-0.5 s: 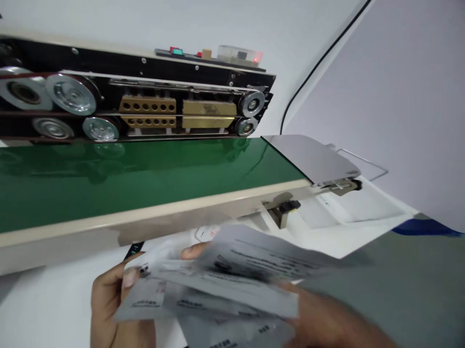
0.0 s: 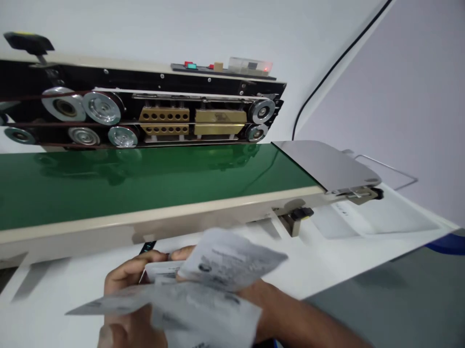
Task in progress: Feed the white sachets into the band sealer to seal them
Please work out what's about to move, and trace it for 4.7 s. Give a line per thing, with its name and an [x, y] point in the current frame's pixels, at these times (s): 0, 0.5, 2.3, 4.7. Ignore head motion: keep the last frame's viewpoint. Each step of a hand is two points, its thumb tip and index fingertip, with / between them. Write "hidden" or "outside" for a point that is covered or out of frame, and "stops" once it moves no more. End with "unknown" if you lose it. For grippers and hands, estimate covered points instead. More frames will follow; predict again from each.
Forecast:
stack of white sachets: [196, 295] [179, 279] [165, 294] [203, 323]
white sachet with red print: hidden hidden [206, 301] [260, 132]
right hand: [197, 328]/[171, 270] [194, 297]/[193, 245] [210, 343]/[206, 328] [269, 127]/[281, 119]

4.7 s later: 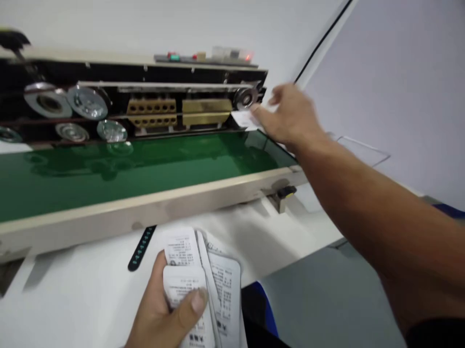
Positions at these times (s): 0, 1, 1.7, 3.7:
stack of white sachets: [202, 288] [185, 329] [200, 312] [183, 285]
white sachet with red print: [246, 120] [194, 129] stops
white sachet with red print: hidden hidden [238, 263] [148, 135]
white sachet with red print: hidden hidden [196, 292] [173, 259]
left hand: [197, 275]/[177, 245] [174, 289]/[176, 272] [195, 278]/[177, 254] [177, 256]/[155, 244]
right hand: [254, 114]/[265, 106] outside/[183, 270] [243, 275]/[247, 270] [212, 230]/[224, 193]

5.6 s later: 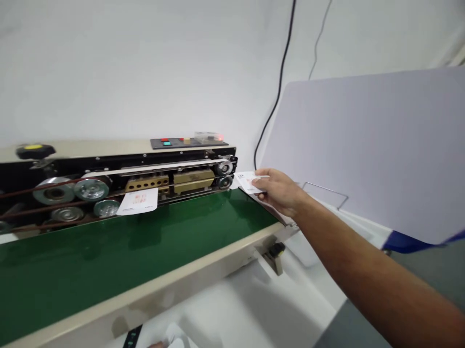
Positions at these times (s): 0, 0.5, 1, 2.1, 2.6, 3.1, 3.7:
white sachet with red print: [250, 182] [235, 183] [212, 186] stops
white sachet with red print: hidden hidden outside [266, 238] [246, 180] [215, 194] [215, 194]

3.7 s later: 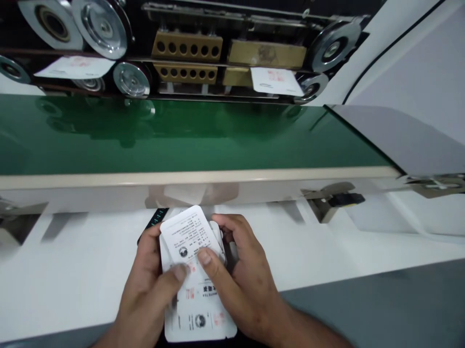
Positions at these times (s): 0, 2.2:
stack of white sachets: [196, 285] [204, 268]
white sachet with red print: [192, 247] [367, 61]
left hand: [186, 255]/[173, 227] [197, 250]/[176, 231]
right hand: [209, 250]/[215, 219] [280, 210]/[308, 174]

